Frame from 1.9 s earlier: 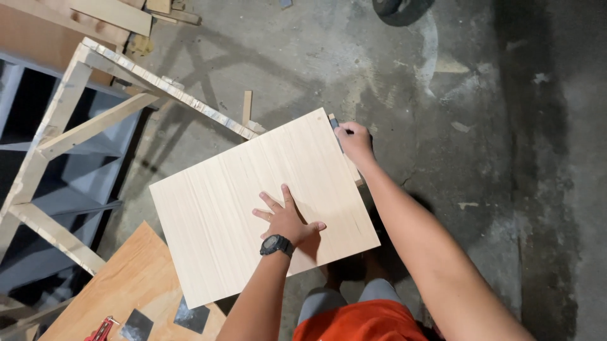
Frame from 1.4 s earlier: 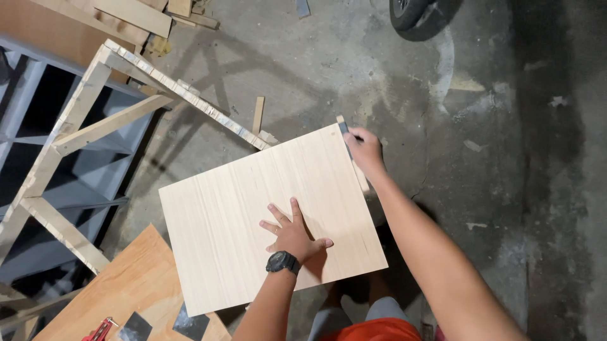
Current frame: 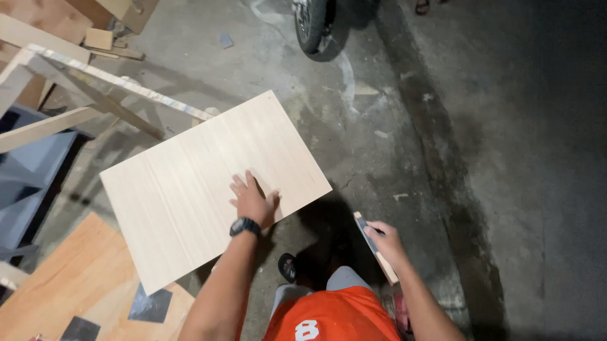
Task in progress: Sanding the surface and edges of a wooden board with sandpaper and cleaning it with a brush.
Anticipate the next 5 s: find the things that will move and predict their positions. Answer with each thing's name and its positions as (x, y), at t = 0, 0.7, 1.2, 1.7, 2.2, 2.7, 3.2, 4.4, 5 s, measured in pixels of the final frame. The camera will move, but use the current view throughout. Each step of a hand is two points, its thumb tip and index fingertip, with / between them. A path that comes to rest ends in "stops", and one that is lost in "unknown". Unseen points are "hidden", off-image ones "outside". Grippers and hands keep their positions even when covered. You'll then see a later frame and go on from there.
wooden sanding block with gray sandpaper: (376, 248) (354, 221) (275, 232) (265, 226) (287, 223) (281, 248) (256, 265) outside outside
left hand: (279, 193)/(246, 172) (262, 296)/(254, 269) (264, 288)/(257, 278) (220, 246)/(220, 235) (216, 243)/(241, 228) (263, 238)/(273, 233) (246, 254)/(250, 243) outside outside
right hand: (364, 226)/(366, 221) (342, 208)/(341, 207) (259, 221)/(255, 218) (255, 220)/(258, 212) (274, 213)/(277, 205) (276, 234)/(270, 231) (276, 247)/(272, 239) (246, 289)/(245, 283) (249, 287)/(248, 282)

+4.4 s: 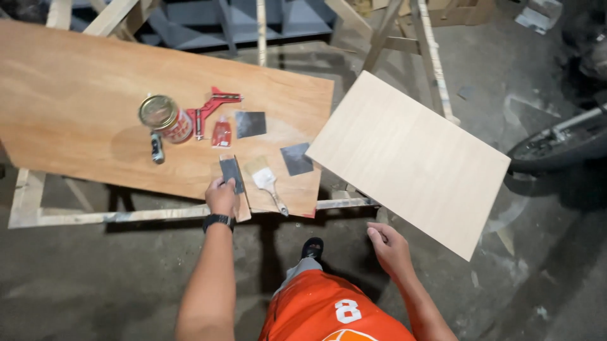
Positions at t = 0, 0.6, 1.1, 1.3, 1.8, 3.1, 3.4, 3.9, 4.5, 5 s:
wooden sanding block with gray sandpaper: (235, 188) (228, 177) stops
white paintbrush: (266, 182) (266, 179) (288, 178) (346, 186) (434, 209) (509, 256) (501, 267) (521, 193) stops
left hand: (235, 177)/(224, 176) (283, 190)/(262, 184) (304, 201)/(284, 186) (362, 209)/(355, 197) (448, 227)/(447, 225) (484, 214)/(442, 178) (482, 219)/(446, 178) (481, 219)/(444, 176) (474, 219)/(439, 175) (476, 219)/(439, 176)
right hand: (372, 230)/(369, 226) (372, 231)/(370, 228) (378, 230)/(375, 223) (376, 236)/(377, 218) (452, 239)/(459, 226) (535, 263)/(538, 264) (530, 269)/(526, 270) (549, 195)/(548, 198) (551, 196)/(550, 196) (545, 206)/(541, 200)

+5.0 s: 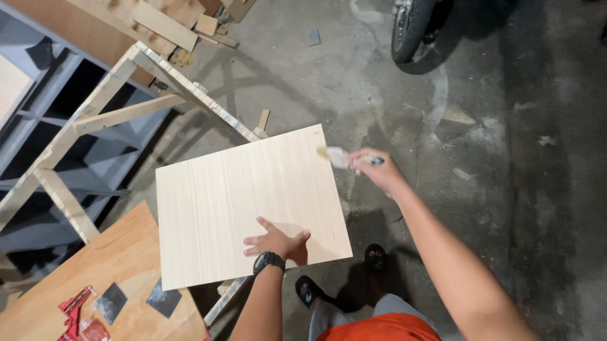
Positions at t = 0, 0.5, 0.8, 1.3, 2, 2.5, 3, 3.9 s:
white paintbrush: (345, 158) (350, 133) (346, 158) (374, 249) (379, 265) (357, 254) (368, 203) (415, 226)
left hand: (310, 232)/(255, 220) (313, 232)/(255, 220) (315, 231)/(257, 220) (319, 231)/(258, 220) (318, 231)/(259, 221) (305, 246)/(269, 229) (295, 267)/(278, 255) (327, 249)/(336, 247)
right hand: (355, 163)/(353, 157) (355, 140)/(355, 133) (351, 165)/(350, 161) (390, 257)/(383, 253) (391, 273)/(386, 268) (368, 250)/(361, 246) (374, 208)/(370, 206) (420, 228)/(415, 231)

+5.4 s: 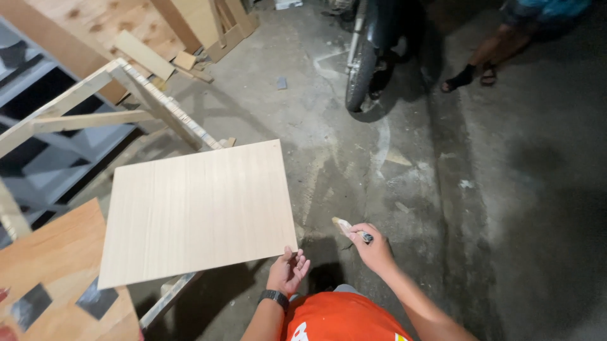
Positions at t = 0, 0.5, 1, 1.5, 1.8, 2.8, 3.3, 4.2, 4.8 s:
white paintbrush: (350, 230) (333, 216) (295, 205) (290, 198) (276, 212) (254, 210) (232, 259) (234, 238) (240, 233)
left hand: (288, 246)/(297, 250) (248, 258)/(257, 263) (250, 258)/(257, 263) (252, 258)/(260, 262) (254, 260)/(261, 264) (217, 292)/(236, 282) (260, 278)/(254, 269) (228, 268)/(236, 269) (253, 265)/(256, 268)
right hand: (354, 233)/(350, 233) (337, 216)/(339, 210) (299, 203)/(296, 201) (293, 192)/(289, 189) (282, 205)/(278, 202) (259, 207)/(256, 205) (239, 255)/(235, 255) (242, 253)/(233, 248) (241, 247)/(237, 243)

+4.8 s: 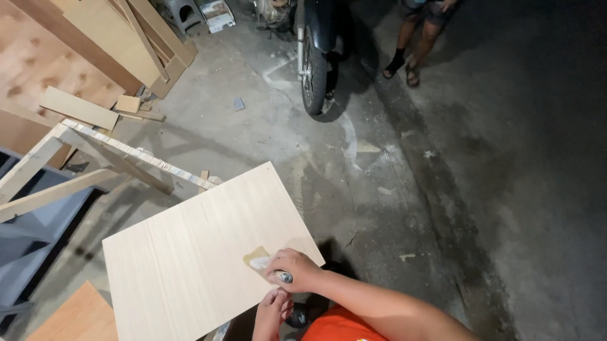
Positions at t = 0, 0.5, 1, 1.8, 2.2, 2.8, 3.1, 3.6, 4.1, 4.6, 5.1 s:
white paintbrush: (266, 264) (291, 236) (265, 269) (213, 184) (210, 337) (199, 227) (189, 315) (214, 203) (191, 317) (194, 316) (172, 331)
left hand: (284, 292)/(288, 293) (283, 293)/(280, 285) (273, 308)/(266, 284) outside outside (268, 326)/(254, 322) (276, 308)/(269, 311) (277, 337)/(270, 338) (267, 340)/outside outside (249, 328)/(243, 316)
right hand: (271, 278)/(266, 275) (288, 242)/(288, 239) (262, 276)/(259, 265) (214, 190)/(213, 189) (219, 335)/(214, 335) (215, 230)/(205, 228) (198, 307)/(190, 311) (218, 209)/(214, 205) (199, 320)/(194, 318) (193, 310)/(188, 307) (182, 323)/(175, 321)

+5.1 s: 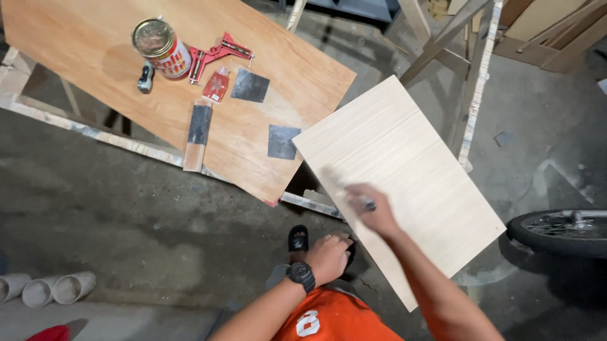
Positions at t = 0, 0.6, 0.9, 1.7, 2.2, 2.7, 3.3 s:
white paintbrush: (343, 187) (397, 144) (344, 158) (363, 120) (309, 173) (435, 71) (362, 140)
left hand: (348, 253)/(351, 241) (347, 250)/(355, 220) (345, 250)/(356, 220) (336, 247)/(357, 220) (346, 249)/(356, 220) (342, 246)/(358, 217) (346, 251)/(356, 220)
right hand: (353, 195)/(352, 187) (398, 155)/(397, 152) (358, 166)/(350, 156) (375, 124)/(369, 113) (312, 171)/(305, 166) (424, 78)/(425, 73) (366, 145)/(365, 136)

